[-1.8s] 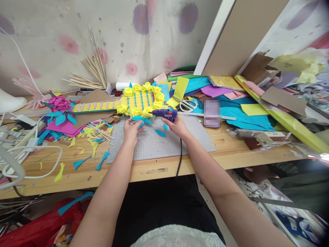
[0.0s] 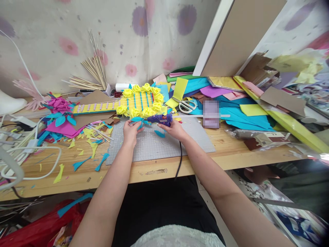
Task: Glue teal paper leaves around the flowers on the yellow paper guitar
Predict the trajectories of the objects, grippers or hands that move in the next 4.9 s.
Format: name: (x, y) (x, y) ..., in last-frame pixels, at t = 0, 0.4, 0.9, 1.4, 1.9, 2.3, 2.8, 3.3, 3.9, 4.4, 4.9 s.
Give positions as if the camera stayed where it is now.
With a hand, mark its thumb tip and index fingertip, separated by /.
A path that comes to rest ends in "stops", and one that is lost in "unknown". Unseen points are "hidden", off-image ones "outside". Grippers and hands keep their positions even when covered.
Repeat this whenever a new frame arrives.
purple hot glue gun: (162, 119) (167, 119) (192, 115) (162, 115) (159, 117) (159, 117) (159, 117) (164, 115) (189, 116) stops
pair of teal paper leaves: (139, 121) (136, 121) (128, 119) (135, 120) (135, 120) (135, 120) (134, 119) (136, 120) (128, 119) (117, 120) (120, 118)
left hand: (141, 121)/(134, 121) (138, 121)/(133, 120) (130, 119)/(126, 118) (136, 119)/(129, 120) (137, 119)/(129, 120) (136, 119)/(129, 120) (136, 119)/(129, 120) (139, 119)/(133, 120) (130, 119)/(126, 119) (120, 120)/(117, 120) (122, 118)/(120, 118)
right hand: (158, 125)/(158, 119) (163, 124)/(163, 122) (185, 117)/(188, 121) (157, 120)/(158, 119) (153, 122)/(154, 120) (152, 122)/(153, 119) (153, 121)/(154, 118) (159, 118)/(160, 118) (182, 120)/(186, 120) (187, 128)/(196, 125) (124, 120)/(127, 118)

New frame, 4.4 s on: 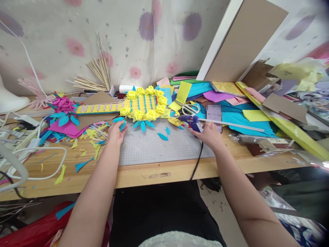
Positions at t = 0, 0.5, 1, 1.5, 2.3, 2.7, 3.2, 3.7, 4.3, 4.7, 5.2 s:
pair of teal paper leaves: (121, 121) (124, 120) (127, 119) (136, 125) (128, 125) (128, 125) hidden hidden (126, 125) (126, 123) (126, 120)
left hand: (124, 121)/(120, 121) (126, 119)/(124, 119) (128, 120)/(126, 119) (129, 121)/(130, 115) (125, 115)/(126, 108) (125, 115)/(125, 109) (126, 115)/(126, 109) (126, 115)/(126, 109) (126, 115)/(125, 109) (126, 115)/(125, 109) (123, 119)/(116, 115)
right hand: (190, 131)/(199, 129) (128, 122)/(131, 120) (131, 118)/(133, 118) (141, 123)/(145, 120) (132, 123)/(137, 117) (132, 123)/(138, 117) unknown

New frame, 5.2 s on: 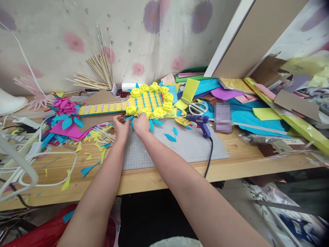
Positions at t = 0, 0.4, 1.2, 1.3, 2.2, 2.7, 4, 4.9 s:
left hand: (128, 119)/(121, 115) (131, 119)/(120, 117) (134, 120)/(123, 118) (134, 120)/(123, 118) (127, 120)/(117, 117) (132, 118)/(122, 118) (134, 118)/(123, 116) (135, 124)/(132, 108)
right hand: (138, 119)/(138, 117) (140, 120)/(140, 116) (147, 114)/(138, 111) (145, 113)/(137, 110) (139, 117)/(136, 116) (139, 117)/(136, 117) (140, 118)/(137, 118) (140, 117)/(137, 114)

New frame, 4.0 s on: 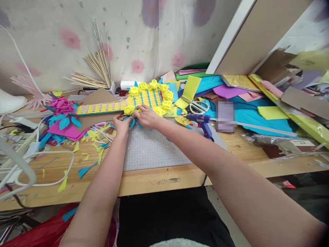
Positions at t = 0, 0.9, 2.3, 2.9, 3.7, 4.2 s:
left hand: (133, 117)/(121, 115) (133, 124)/(129, 107) (136, 119)/(134, 99) (132, 117)/(136, 98) (131, 120)/(137, 99) (130, 118)/(140, 96)
right hand: (138, 117)/(135, 117) (138, 116)/(135, 113) (175, 127)/(165, 117) (182, 132)/(176, 128) (188, 135)/(184, 135) (201, 138)/(212, 143)

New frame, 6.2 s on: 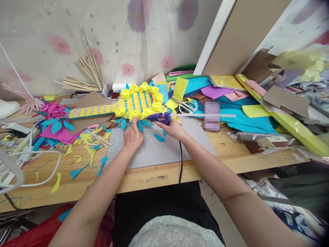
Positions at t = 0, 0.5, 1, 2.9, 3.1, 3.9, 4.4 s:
purple hot glue gun: (161, 118) (151, 118) (151, 117) (165, 117) (174, 115) (191, 113) (188, 119)
right hand: (156, 122)/(159, 122) (147, 122)/(151, 121) (147, 121)/(151, 120) (160, 121)/(160, 120) (169, 117)/(169, 121) (185, 116)/(185, 119) (183, 123)/(186, 123)

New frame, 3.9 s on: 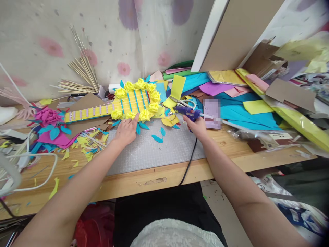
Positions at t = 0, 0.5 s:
right hand: (183, 115)/(184, 118) (181, 123)/(185, 122)

